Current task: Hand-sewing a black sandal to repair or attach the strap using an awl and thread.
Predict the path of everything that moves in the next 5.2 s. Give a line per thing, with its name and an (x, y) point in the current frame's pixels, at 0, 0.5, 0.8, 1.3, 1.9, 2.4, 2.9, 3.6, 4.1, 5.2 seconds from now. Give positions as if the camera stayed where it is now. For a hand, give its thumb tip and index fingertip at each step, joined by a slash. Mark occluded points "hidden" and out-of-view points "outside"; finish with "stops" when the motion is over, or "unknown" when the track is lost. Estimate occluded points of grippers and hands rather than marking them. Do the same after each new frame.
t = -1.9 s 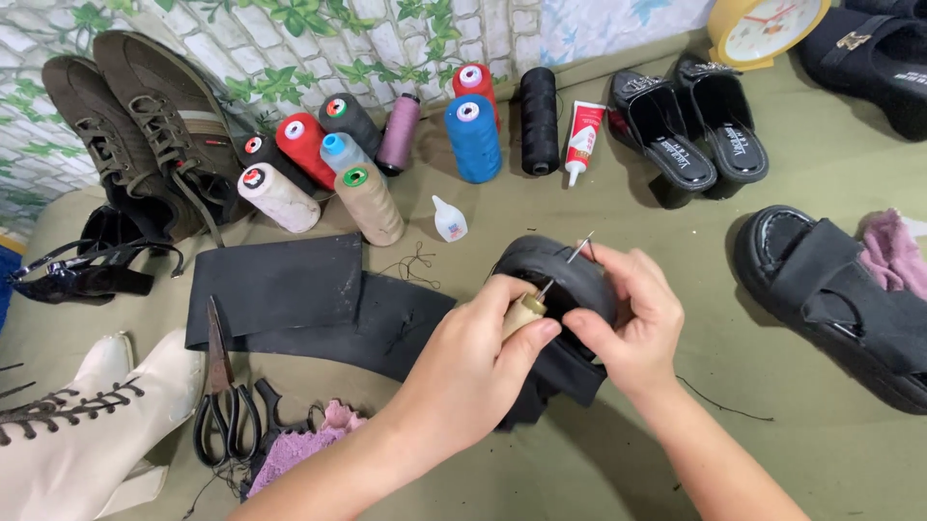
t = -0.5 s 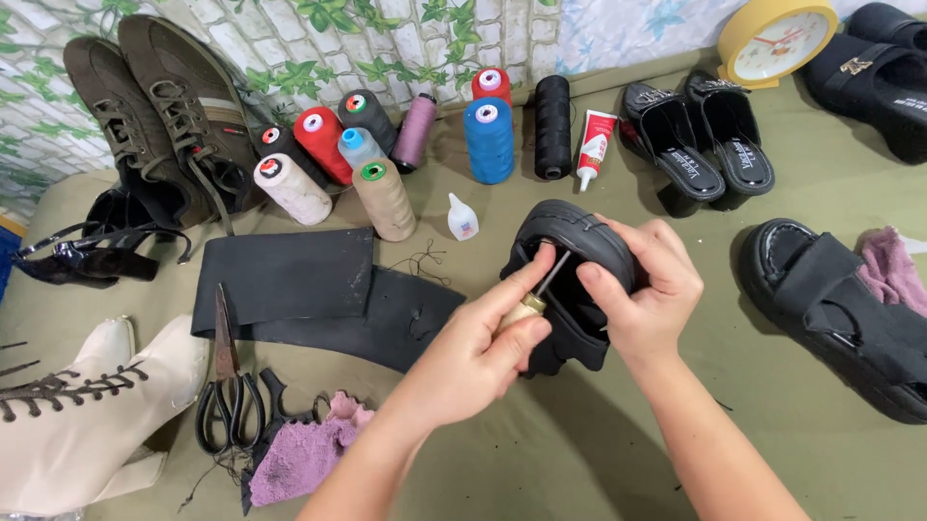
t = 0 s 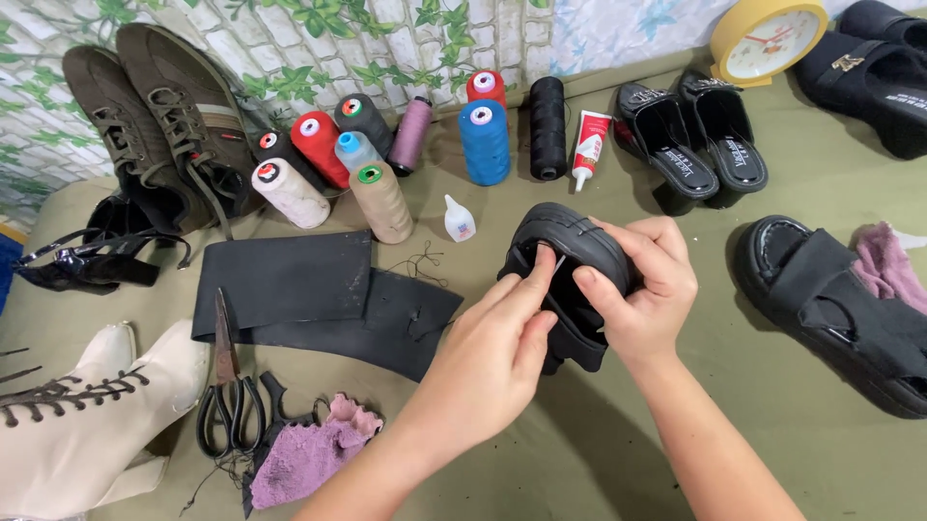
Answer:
black platform sandal: (569, 292) (569, 291) (575, 296) (587, 295) (548, 366) (542, 383) (542, 383) (566, 381) (563, 389) (564, 388)
wooden-handled awl: (555, 271) (557, 260) (569, 269) (546, 304) (526, 334) (522, 348) (518, 361) (563, 340) (559, 323) (564, 329)
long black thread: (602, 367) (508, 337) (454, 320) (472, 313) (666, 360) (638, 337) (669, 340) (699, 346) stops
left hand: (544, 317)/(549, 248) (536, 322)/(547, 244) (543, 325)/(561, 244) (548, 336)/(578, 255) (526, 362)/(513, 286) (540, 367)/(509, 313) (535, 361)/(509, 299) (573, 358)/(538, 295) (566, 343)/(539, 279) (569, 349)/(546, 286)
right hand: (581, 265)/(596, 225) (583, 262)/(600, 223) (593, 272)/(611, 227) (620, 265)/(648, 213) (587, 315)/(624, 285) (683, 362)/(671, 304) (773, 316)/(765, 281) (604, 309)/(594, 302) (582, 320)/(579, 308) (588, 311)/(583, 315)

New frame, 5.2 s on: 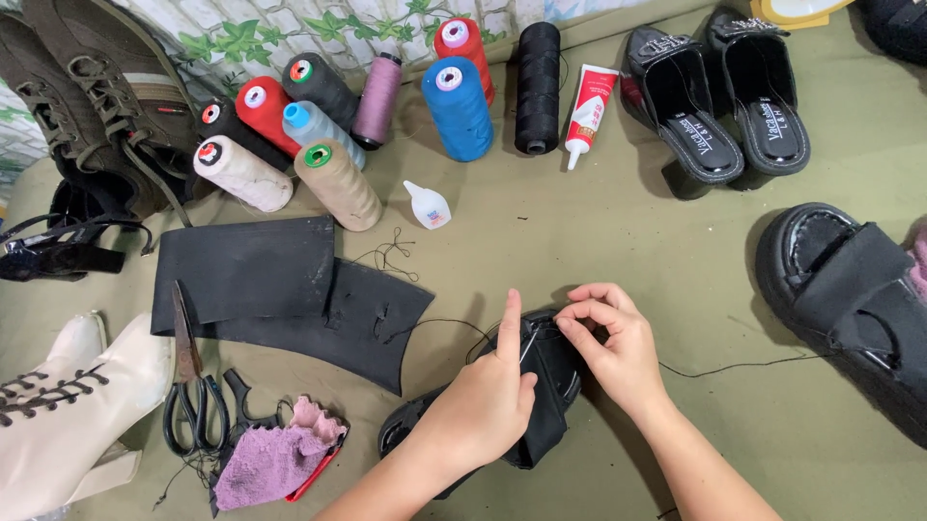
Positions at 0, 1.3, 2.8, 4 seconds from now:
black platform sandal: (533, 405) (547, 392) (484, 411) (525, 405)
wooden-handled awl: (526, 350) (540, 355) (290, 374) (516, 331)
long black thread: (688, 375) (688, 373) (695, 382) (721, 367)
left hand: (529, 377)/(509, 296) (543, 388)/(525, 302) (281, 363)/(169, 311) (507, 348)/(499, 357)
right hand: (562, 322)/(558, 325) (567, 316)/(562, 326) (582, 314)/(563, 315) (628, 323)/(615, 342)

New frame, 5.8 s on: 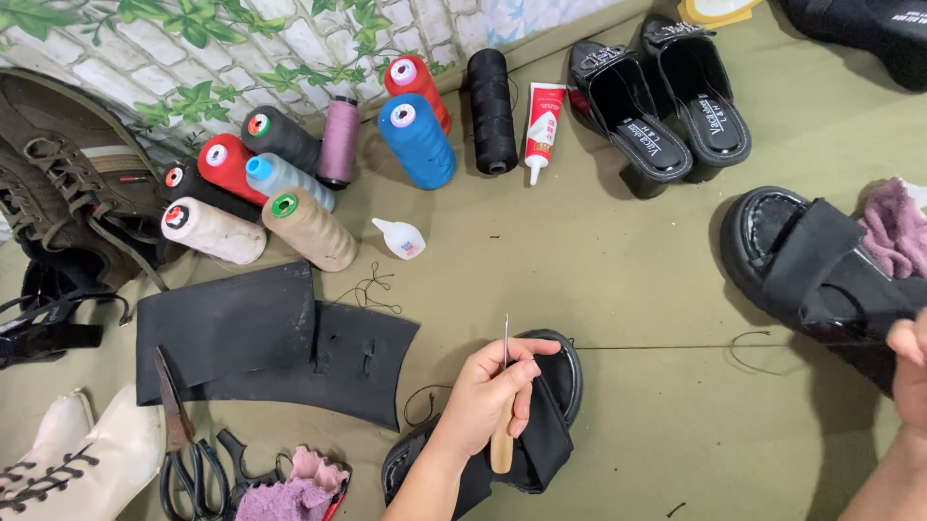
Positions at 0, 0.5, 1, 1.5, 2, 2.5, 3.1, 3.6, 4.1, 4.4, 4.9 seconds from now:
black platform sandal: (524, 434) (541, 439) (531, 440) (532, 434) (539, 430) (502, 435) (502, 435) (502, 435) (458, 446) (459, 439) (473, 445)
wooden-handled awl: (504, 402) (514, 409) (512, 404) (513, 397) (515, 398) (510, 395) (398, 387) (238, 410) (182, 471) (179, 477) (251, 381)
long black thread: hidden hidden hidden (670, 362) (670, 362) (649, 334) (644, 370) (631, 377) (657, 394) (651, 387) (607, 357)
left hand: (533, 366)/(530, 381) (538, 365)/(565, 369) (538, 364)/(549, 379) (536, 356)/(561, 365) (538, 355)/(565, 366) (528, 354)/(545, 372) (409, 336)/(436, 326) (217, 356)/(226, 368) (159, 427)/(167, 455) (145, 431)/(153, 467) (288, 393)/(256, 366)

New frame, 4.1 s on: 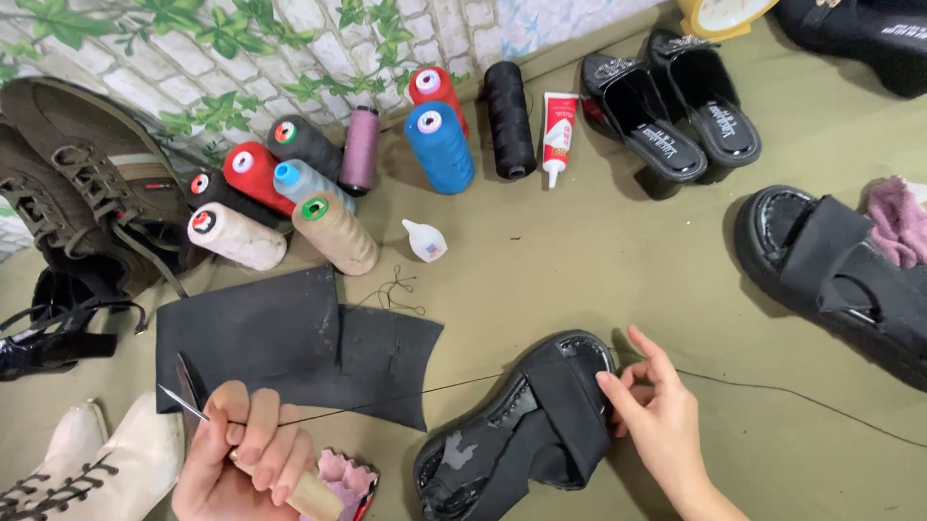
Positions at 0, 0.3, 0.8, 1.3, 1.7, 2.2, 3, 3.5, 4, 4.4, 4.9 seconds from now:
black platform sandal: (517, 426) (517, 419) (527, 427) (549, 443) (535, 444) (550, 422) (547, 383) stops
wooden-handled awl: (243, 460) (242, 465) (283, 382) (382, 391) (470, 398) (521, 399) (527, 376) stops
long black thread: (695, 376) (687, 372) (626, 355) stops
left hand: (221, 417)/(227, 444) (209, 420)/(217, 455) (321, 393)/(286, 368) unknown
right hand: (605, 378)/(626, 335) (600, 375)/(601, 347) (601, 405)/(618, 358) (587, 415)/(586, 384) (546, 428)/(556, 375) (561, 432)/(566, 397) (566, 413)/(565, 380) stops

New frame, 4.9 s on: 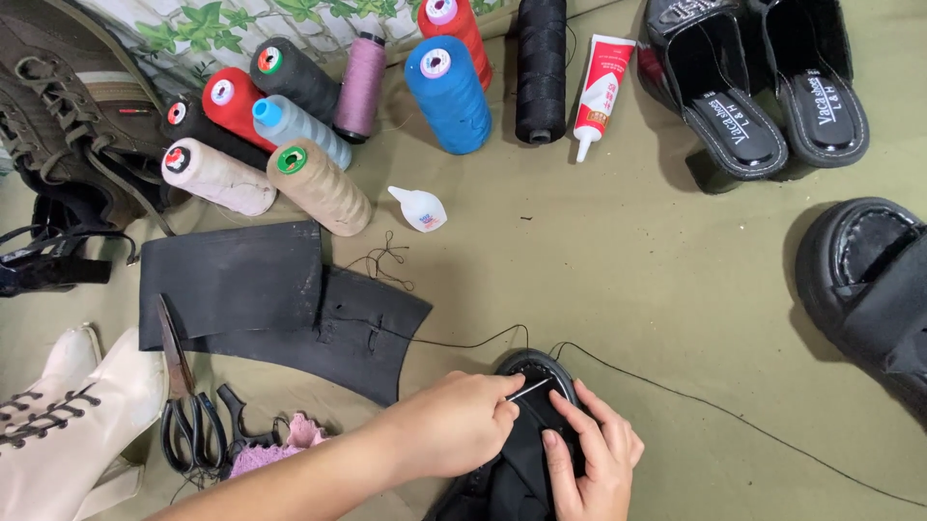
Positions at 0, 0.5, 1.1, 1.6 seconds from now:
black platform sandal: (519, 452) (535, 447) (550, 440) (549, 429)
wooden-handled awl: (517, 394) (538, 387) (550, 381) (548, 377)
left hand: (507, 401)/(515, 378) (507, 424)/(513, 421) (520, 420)/(524, 423) (526, 418)/(523, 425)

